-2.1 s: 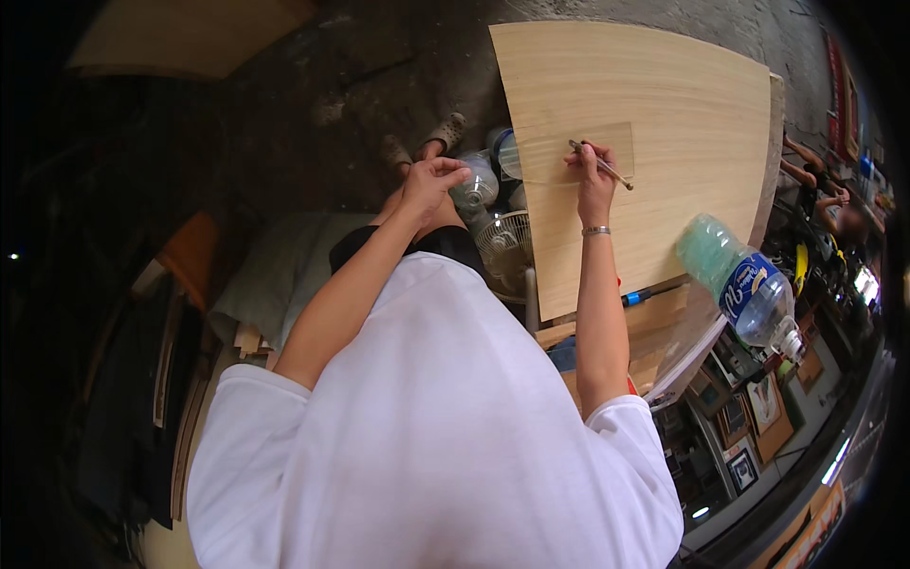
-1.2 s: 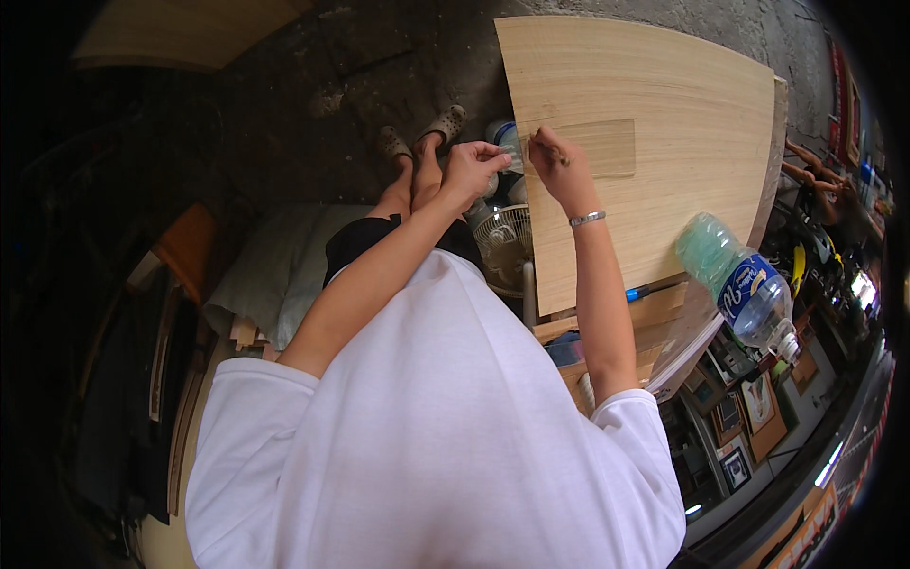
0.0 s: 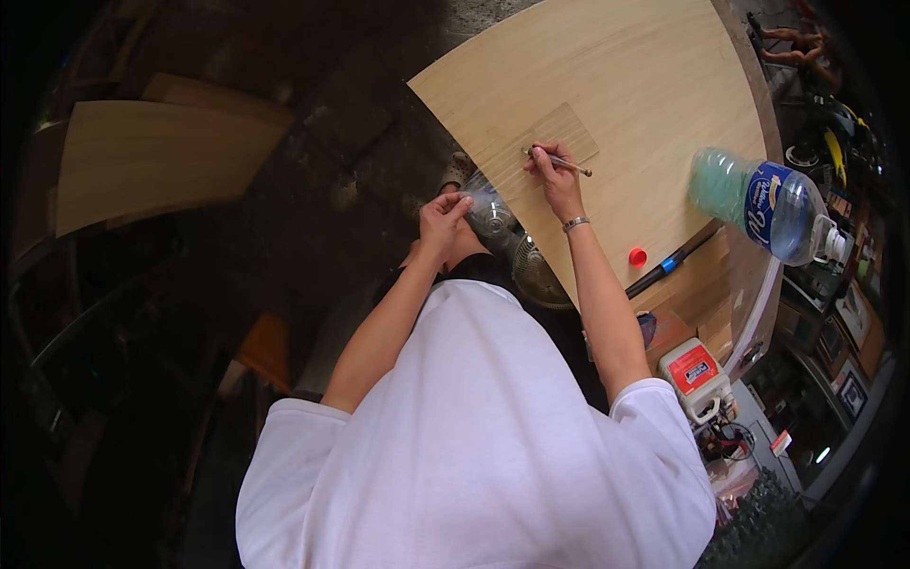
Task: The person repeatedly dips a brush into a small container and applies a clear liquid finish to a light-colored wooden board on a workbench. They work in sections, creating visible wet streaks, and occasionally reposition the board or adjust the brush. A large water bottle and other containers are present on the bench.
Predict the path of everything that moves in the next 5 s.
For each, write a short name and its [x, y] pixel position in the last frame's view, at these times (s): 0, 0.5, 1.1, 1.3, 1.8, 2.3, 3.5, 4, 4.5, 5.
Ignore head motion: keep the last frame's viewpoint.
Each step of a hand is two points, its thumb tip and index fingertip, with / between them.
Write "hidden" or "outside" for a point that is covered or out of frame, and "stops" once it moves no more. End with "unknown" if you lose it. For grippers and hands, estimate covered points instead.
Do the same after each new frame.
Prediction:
pen-shaped metal glass cutter: [557, 161] [555, 160] [595, 205] [611, 241] [629, 316] [624, 319] [623, 235] [600, 170] [606, 138] [598, 145]
clear rectangular glass pane: [530, 159] [529, 159] [557, 155] [589, 166] hidden hidden [532, 160] [544, 143] stops
left hand: [470, 201]/[467, 197] [469, 201]/[467, 197] [505, 181]/[500, 173] [679, 181]/[667, 172] [792, 203]/[785, 198] [739, 158]/[733, 163] [495, 180]/[491, 175] [466, 156]/[447, 131] [512, 148]/[545, 131] [511, 149]/[543, 130]
right hand: [536, 150]/[534, 151] [533, 149]/[529, 148] [583, 185]/[577, 188] [606, 220]/[600, 220] [637, 299]/[631, 295] [632, 301]/[626, 299] [617, 212]/[610, 211] [592, 148]/[586, 156] [591, 119]/[589, 128] [584, 124]/[583, 135]

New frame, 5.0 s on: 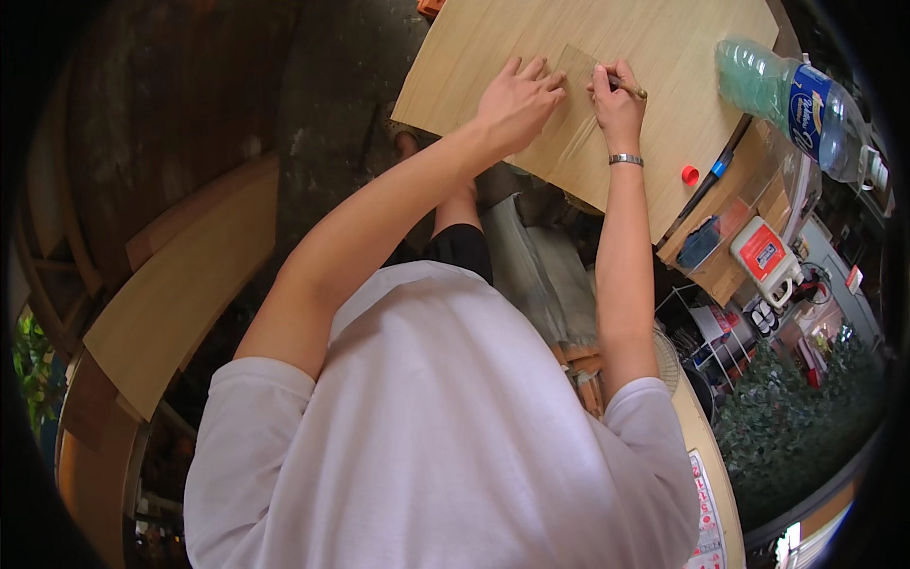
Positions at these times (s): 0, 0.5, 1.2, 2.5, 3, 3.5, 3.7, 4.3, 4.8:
pen-shaped metal glass cutter: [620, 84] [595, 131] [592, 221] [515, 213] [524, 195] [509, 199] [522, 222] [603, 233] [603, 161]
clear rectangular glass pane: [566, 105] [566, 105] [566, 105] [554, 112] [554, 110] [554, 109] [517, 82] [501, 86] [503, 83]
left hand: [533, 123]/[558, 90] [532, 118]/[558, 86] [542, 123]/[554, 87] [529, 141]/[520, 136] [532, 143]/[521, 135] [533, 139]/[524, 134] [508, 134]/[497, 124] [455, 160]/[433, 152] [472, 142]/[460, 139]
right hand: [598, 66]/[600, 76] [574, 113]/[576, 118] [577, 199]/[574, 194] [516, 215]/[510, 206] [529, 195]/[520, 184] [510, 202]/[501, 196] [509, 219]/[498, 224] [602, 217]/[599, 207] [572, 158]/[569, 145]

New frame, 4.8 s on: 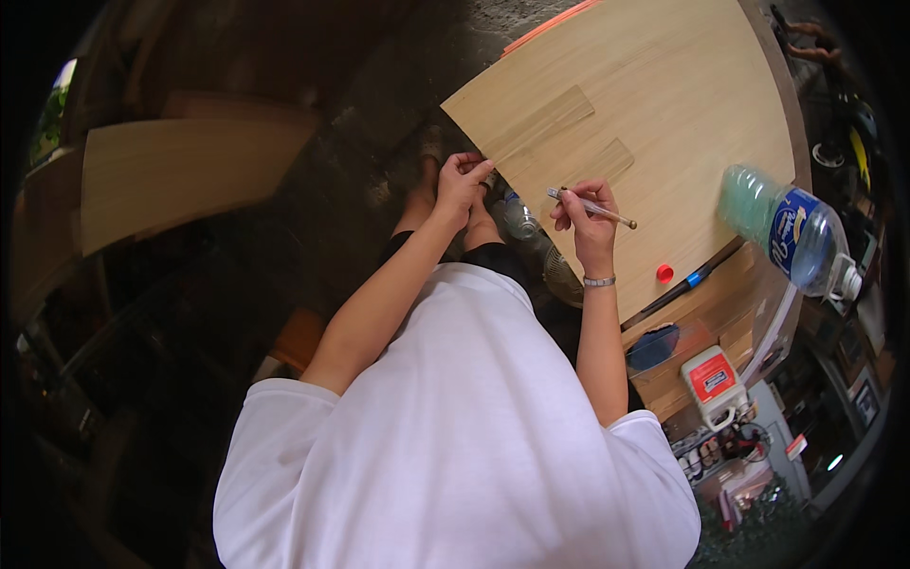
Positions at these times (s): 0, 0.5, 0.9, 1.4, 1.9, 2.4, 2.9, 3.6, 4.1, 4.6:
pen-shaped metal glass cutter: [591, 208] [556, 169] [528, 147] [520, 154] [554, 125] [524, 150] [531, 173] [596, 120] [603, 117] [610, 116]
clear rectangular glass pane: [537, 128] [539, 133] [540, 135] [544, 137] [517, 152] [529, 144] [534, 142] [535, 142] [536, 142] [543, 144]
left hand: [490, 162]/[482, 158] [497, 169]/[490, 163] [498, 165]/[494, 161] [500, 163]/[497, 161] [476, 188]/[474, 185] [497, 173]/[489, 170] [502, 169]/[498, 168] [498, 167]/[493, 164] [505, 167]/[498, 165] [505, 163]/[498, 160]
right hand: [567, 195]/[569, 185] [530, 164]/[533, 157] [504, 149]/[510, 146] [505, 163]/[509, 160] [530, 119]/[530, 120] [504, 153]/[511, 150] [513, 174]/[516, 170] [574, 105]/[577, 110] [582, 102]/[585, 108] [586, 103]/[590, 108]

